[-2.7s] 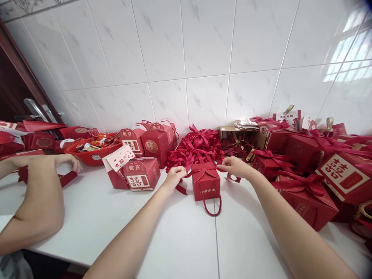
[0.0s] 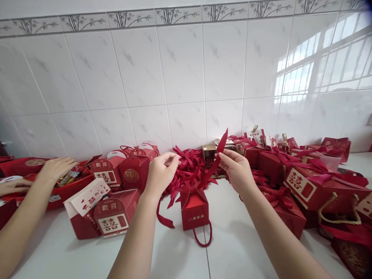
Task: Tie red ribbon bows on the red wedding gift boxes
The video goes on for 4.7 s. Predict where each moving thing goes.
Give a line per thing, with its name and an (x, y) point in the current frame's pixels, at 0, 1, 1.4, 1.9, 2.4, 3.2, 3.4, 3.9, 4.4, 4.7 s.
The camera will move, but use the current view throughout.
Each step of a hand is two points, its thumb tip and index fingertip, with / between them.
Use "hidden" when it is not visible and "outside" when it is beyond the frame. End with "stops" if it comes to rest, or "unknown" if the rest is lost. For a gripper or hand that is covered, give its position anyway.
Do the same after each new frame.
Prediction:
red gift box with cord handle: (195, 209) (195, 209) (200, 212) (205, 219) (211, 219) (211, 230) stops
red satin ribbon: (205, 178) (204, 183) (207, 185) (213, 189) (217, 190) (218, 201) (218, 201) (219, 199) (226, 203) (226, 191)
left hand: (178, 159)/(180, 161) (183, 159)/(181, 156) (180, 153)/(176, 150) (180, 152)/(177, 151) (179, 152)/(176, 150) (186, 153)/(185, 151) (187, 152)/(186, 151) (184, 150)/(183, 150) (209, 168)/(198, 147) (211, 172)/(199, 149)
right hand: (219, 153)/(218, 152) (224, 151)/(225, 151) (227, 149)/(229, 149) (233, 147)/(235, 147) (242, 143)/(245, 143) (230, 148)/(228, 155) (230, 148)/(228, 154) (230, 149)/(228, 154) (217, 161)/(212, 157) (213, 176)/(201, 168)

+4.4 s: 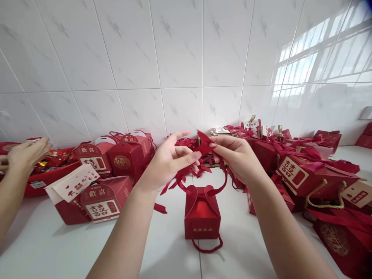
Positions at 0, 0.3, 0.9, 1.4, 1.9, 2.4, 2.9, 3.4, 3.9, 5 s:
red gift box with cord handle: (202, 215) (202, 215) (202, 215) (202, 215) (203, 223) (203, 219) (204, 218) (204, 229) (204, 242) (205, 261)
red satin ribbon: (218, 188) (219, 176) (203, 165) (206, 166) (202, 192) (200, 198) (201, 200) (202, 214) (202, 224) (215, 220)
left hand: (202, 152)/(191, 131) (204, 157)/(192, 134) (193, 148)/(192, 144) (191, 152)/(191, 145) (149, 184)/(155, 177) (149, 209)/(158, 203) (185, 205)/(186, 197) (193, 217)/(186, 208) (193, 229)/(176, 228) (200, 209)/(198, 198)
right hand: (211, 145)/(206, 142) (206, 160)/(193, 152) (205, 158)/(192, 161) (208, 157)/(198, 153) (257, 182)/(255, 188) (269, 202)/(263, 191) (214, 195)/(217, 204) (213, 209)/(222, 221) (226, 220)/(238, 230) (231, 228)/(229, 226)

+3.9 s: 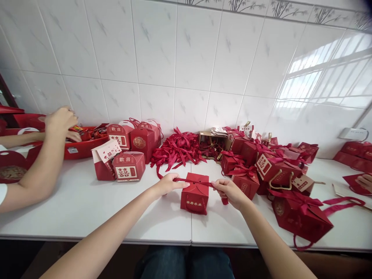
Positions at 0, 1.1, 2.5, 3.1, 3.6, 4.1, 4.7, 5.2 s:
red gift box with cord handle: (195, 195) (196, 198) (194, 201) (193, 199) (195, 196) (197, 199) stops
red satin ribbon: (196, 183) (205, 177) (195, 181) (190, 176) (197, 171) (199, 178) (198, 182) (198, 178)
left hand: (190, 183)/(179, 184) (196, 172)/(196, 165) (193, 179)/(187, 182) (198, 169)/(183, 174) (205, 157)/(204, 156) (197, 177)/(197, 180) (194, 179)/(195, 181) (198, 178)/(195, 180)
right hand: (212, 182)/(218, 191) (213, 178)/(212, 180) (198, 179)/(198, 184) (196, 180)/(194, 182) (197, 174)/(196, 185) (199, 175)/(204, 176) (200, 181)/(197, 184) (199, 178)/(194, 183)

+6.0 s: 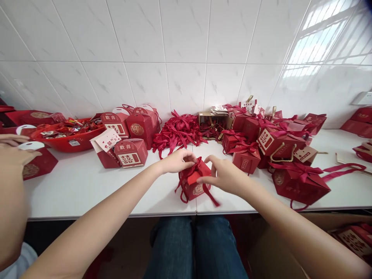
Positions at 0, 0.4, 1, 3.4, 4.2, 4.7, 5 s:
red satin ribbon: (196, 167) (195, 164) (186, 168) (195, 169) (196, 169) (199, 171) (199, 171)
left hand: (196, 165)/(196, 165) (193, 166)/(195, 165) (189, 160)/(190, 158) (190, 157)/(182, 162) (196, 165)/(190, 168) (199, 169)/(194, 171) (199, 169)/(195, 170)
right hand: (200, 175)/(204, 164) (196, 161)/(199, 160) (199, 171)/(187, 173) (199, 164)/(200, 156) (202, 163)/(207, 159) (204, 161)/(214, 160) (205, 162)/(216, 162)

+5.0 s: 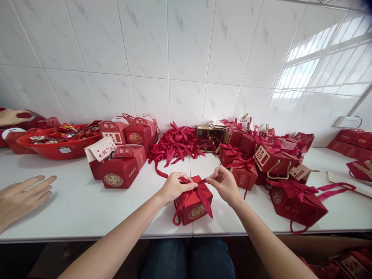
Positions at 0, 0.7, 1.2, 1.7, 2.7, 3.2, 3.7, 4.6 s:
red gift box with cord handle: (194, 202) (201, 200) (328, 179) (318, 184) stops
red satin ribbon: (198, 187) (204, 181) (355, 174) (320, 175) stops
red gift box with gold emblem: (122, 168) (122, 168) (122, 168) (122, 168) (122, 168) (122, 168) (122, 168) (173, 206)
red satin ribbon: (158, 170) (158, 170) (158, 170) (158, 170) (161, 173) (199, 195) (198, 201) (202, 200)
left hand: (199, 185)/(194, 186) (201, 178)/(196, 181) (192, 204)/(190, 189) (192, 204)/(192, 195) (160, 179)/(166, 180) (209, 209)/(215, 210) (159, 185)/(156, 178) (162, 207)/(179, 190)
right hand: (205, 177)/(216, 177) (199, 218)/(206, 183) (314, 196)/(371, 178) (314, 180)/(320, 176) (211, 205)/(211, 192) (208, 216)/(206, 202) (215, 206)/(213, 208) (214, 194)/(216, 203)

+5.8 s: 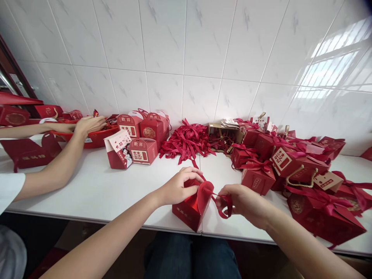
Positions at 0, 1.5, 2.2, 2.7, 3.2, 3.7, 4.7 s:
red gift box with gold emblem: (192, 205) (193, 204) (195, 207) (197, 208) (199, 204) stops
red satin ribbon: (222, 203) (244, 179) (204, 206) (207, 208) (208, 192) (208, 188) (203, 191)
left hand: (200, 188)/(206, 188) (183, 178)/(180, 181) (182, 181)/(180, 179) (189, 177)/(185, 181) (169, 189)/(164, 192) (195, 182)/(190, 187) (174, 194)/(168, 199)
right hand: (221, 193)/(220, 203) (274, 129)/(260, 142) (192, 178)/(200, 183) (190, 181)/(196, 187) (214, 173)/(211, 176) (215, 186)/(223, 200) (223, 194)/(231, 202)

